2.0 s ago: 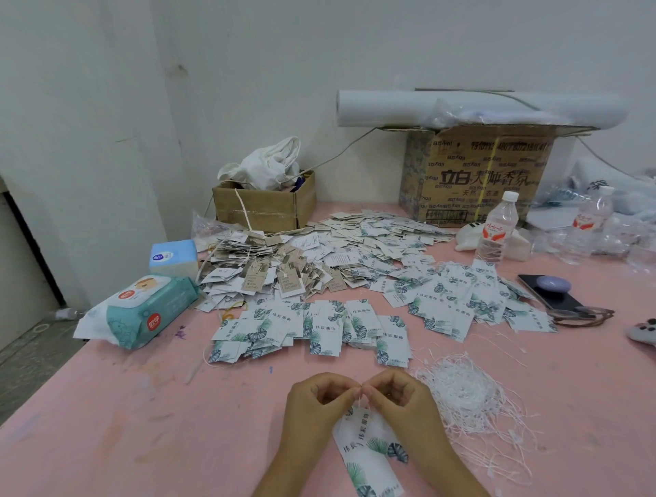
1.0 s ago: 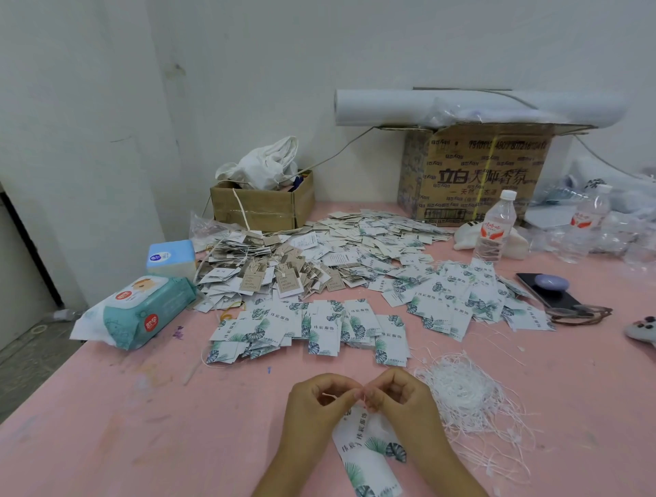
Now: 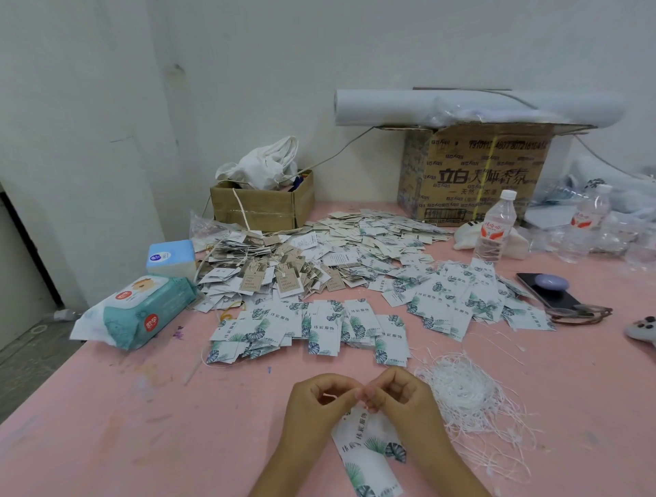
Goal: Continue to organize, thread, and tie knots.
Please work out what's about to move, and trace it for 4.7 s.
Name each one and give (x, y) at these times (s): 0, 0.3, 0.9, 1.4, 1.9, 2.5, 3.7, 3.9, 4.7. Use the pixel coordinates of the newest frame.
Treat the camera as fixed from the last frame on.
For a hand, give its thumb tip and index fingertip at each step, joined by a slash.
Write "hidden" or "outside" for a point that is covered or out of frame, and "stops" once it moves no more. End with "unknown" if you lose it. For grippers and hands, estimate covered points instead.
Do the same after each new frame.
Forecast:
left hand: (363, 394)/(363, 395) (362, 392)/(364, 393) (362, 392)/(364, 393) (362, 392)/(364, 391) (363, 388)/(363, 387) (362, 393)/(360, 382) (359, 393)/(354, 381) (366, 398)/(359, 377) (368, 394)/(363, 391)
right hand: (362, 392)/(369, 396) (364, 388)/(368, 394) (364, 388)/(368, 394) (364, 389)/(368, 394) (363, 390)/(368, 389) (361, 390)/(362, 380) (357, 395)/(360, 393) stops

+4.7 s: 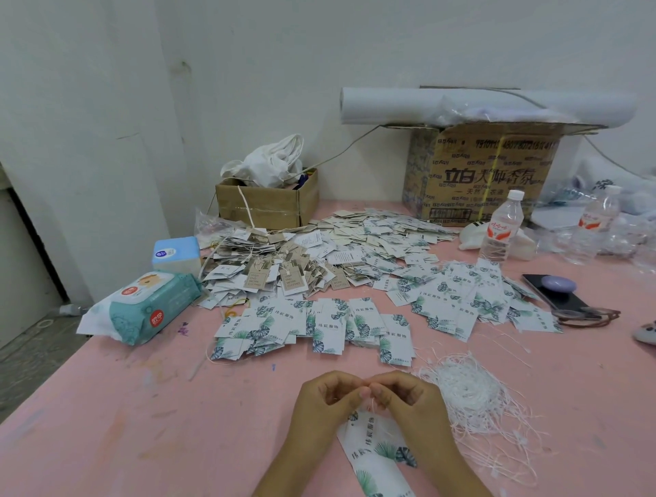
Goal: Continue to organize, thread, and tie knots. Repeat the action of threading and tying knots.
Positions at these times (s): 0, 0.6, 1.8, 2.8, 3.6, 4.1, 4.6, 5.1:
leaf-print paper tags on a string: (373, 453) (357, 432) (440, 335) (467, 320) stops
leaf-print paper tag: (396, 339) (396, 339) (396, 339) (396, 339) (395, 342) (391, 347) (392, 349) (378, 379)
left hand: (373, 393)/(368, 389) (318, 356)/(322, 349) (305, 358)/(310, 350) (306, 362)/(314, 353) (304, 361)/(313, 353) (305, 360)/(311, 354) (305, 360)/(312, 353) (332, 362)/(329, 345)
right hand: (367, 391)/(366, 390) (356, 395)/(360, 358) (450, 337)/(454, 335) (385, 369)/(388, 344) (409, 400)/(409, 389) (392, 370)/(390, 335) (414, 340)/(404, 348) (400, 358)/(396, 356)

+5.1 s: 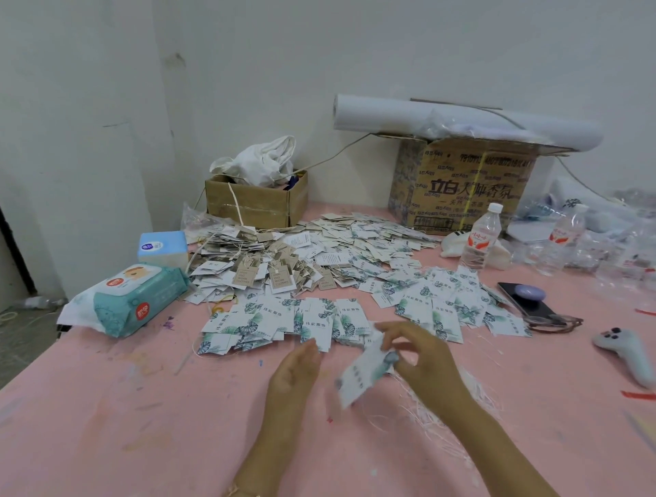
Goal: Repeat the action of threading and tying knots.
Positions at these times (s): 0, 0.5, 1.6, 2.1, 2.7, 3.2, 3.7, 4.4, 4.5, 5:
leaf-print paper tag: (366, 373) (323, 397) (302, 383) (303, 379) (319, 410) (320, 420) (323, 414) (323, 421) (323, 423) (328, 404)
leaf-print paper tag: (350, 319) (350, 319) (350, 319) (315, 326) (324, 375) (318, 385) stops
left hand: (321, 357)/(318, 341) (327, 369)/(323, 372) (301, 369)/(304, 351) (304, 362)/(300, 338) (317, 364)/(329, 344) (319, 369)/(337, 358) (323, 370)/(328, 350) (334, 374)/(339, 360) (336, 376)/(338, 361) (344, 387)/(329, 365)
right hand: (385, 355)/(383, 353) (352, 330)/(349, 306) (310, 344)/(307, 319) (335, 342)/(325, 326) (334, 387)/(331, 379) (325, 404)/(313, 391) (402, 377)/(395, 369) (413, 374)/(415, 374) (419, 369)/(420, 370) (409, 364)/(406, 356)

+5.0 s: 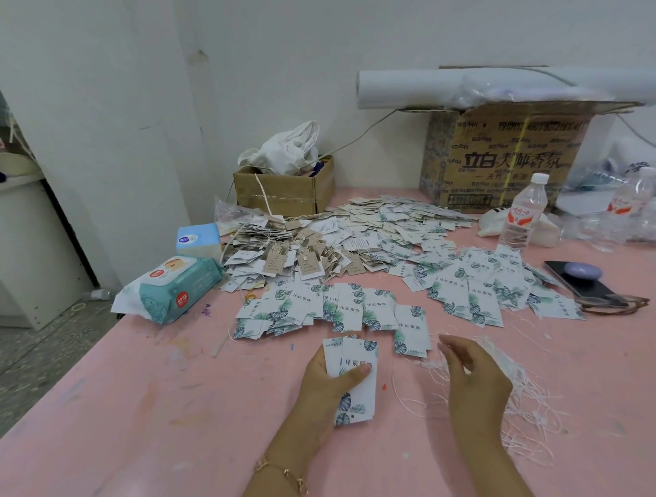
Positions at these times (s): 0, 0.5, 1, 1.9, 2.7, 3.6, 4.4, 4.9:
leaf-print paper tag: (358, 387) (352, 389) (350, 396) (339, 383) (362, 392) (331, 351) (341, 370) (347, 361)
leaf-print paper tag: (344, 369) (342, 369) (343, 357) (325, 352) (356, 360) (398, 332) (353, 343) (357, 351)
white tag string: (443, 345) (464, 332) (399, 341) (383, 355) (384, 364) (397, 372) (377, 367) (400, 379)
left hand: (373, 371)/(358, 349) (363, 361)/(360, 357) (348, 339)/(373, 344) (330, 337)/(346, 333) (366, 353)/(382, 347) (314, 340)/(315, 333) (355, 350)/(355, 342) (354, 350)/(360, 336)
right hand: (442, 348)/(439, 339) (470, 337)/(462, 316) (401, 323)/(385, 310) (427, 354)/(412, 347) (393, 356)/(388, 367) (394, 352)/(408, 374) (375, 357)/(371, 377) (410, 344)/(401, 354)

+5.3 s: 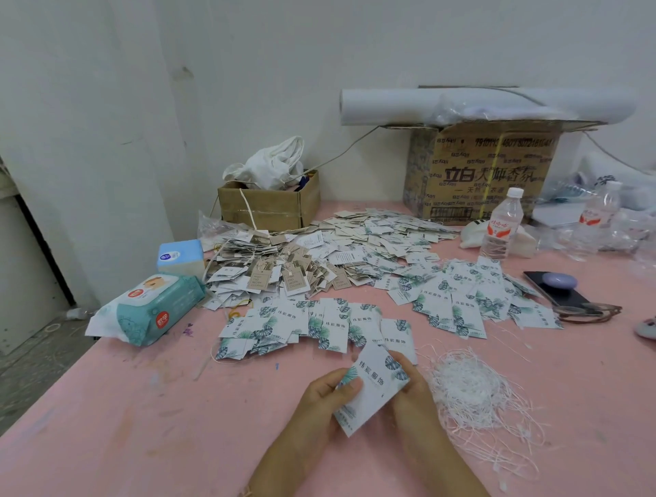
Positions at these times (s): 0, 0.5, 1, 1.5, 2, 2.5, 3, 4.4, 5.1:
leaf-print paper tag: (364, 391) (365, 392) (347, 380) (353, 403) (352, 393) (357, 382) (363, 378) (341, 399) (349, 432)
leaf-print paper tag: (370, 387) (368, 388) (351, 374) (360, 382) (355, 386) (360, 377) (366, 374) (341, 397) (349, 430)
white tag string: (385, 395) (383, 394) (382, 392) (381, 402) (380, 387) (377, 374) (378, 385) (360, 370) (365, 371)
left hand: (371, 389)/(375, 375) (363, 387)/(374, 383) (349, 384)/(348, 355) (364, 382)/(364, 352) (359, 379)/(370, 355) (363, 381)/(374, 354) (368, 386)/(377, 354) (308, 356)/(312, 357) (347, 371)/(346, 370)
right hand: (366, 381)/(365, 358) (376, 380)/(372, 357) (401, 366)/(389, 349) (389, 368)/(370, 350) (386, 367)/(387, 362) (371, 375)/(376, 378) (373, 370)/(382, 359) (395, 362)/(393, 357) (385, 361)/(385, 350)

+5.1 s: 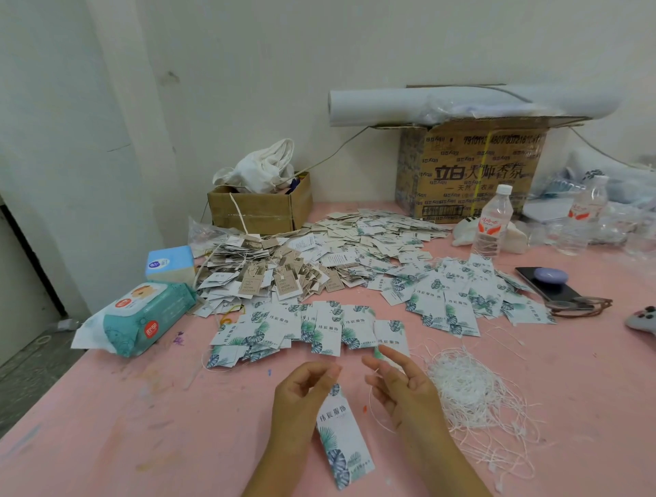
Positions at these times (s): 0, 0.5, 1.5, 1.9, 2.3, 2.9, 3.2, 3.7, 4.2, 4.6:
leaf-print paper tag: (343, 438) (360, 455) (354, 457) (352, 454) (351, 453) (353, 451) (353, 454) stops
leaf-print paper tag: (343, 436) (358, 454) (355, 456) (353, 453) (352, 452) (353, 450) (353, 453) stops
white tag string: (358, 374) (361, 382) (361, 384) (359, 382) (358, 383) (357, 384) (352, 383) (353, 384) (353, 384) (353, 389)
left hand: (340, 375)/(339, 374) (355, 385)/(357, 379) (360, 386)/(361, 391) (358, 381)/(356, 384) (355, 382)/(353, 381) (355, 382)/(356, 381) (356, 385)/(356, 385) (355, 386)/(355, 391) (356, 385)/(356, 389) (355, 390)/(355, 395)
right hand: (378, 364)/(377, 352) (364, 373)/(360, 367) (359, 381)/(358, 369) (357, 378)/(362, 372) (357, 378)/(356, 374) (358, 380)/(352, 377) (356, 381)/(350, 380) (355, 382)/(350, 383) stops

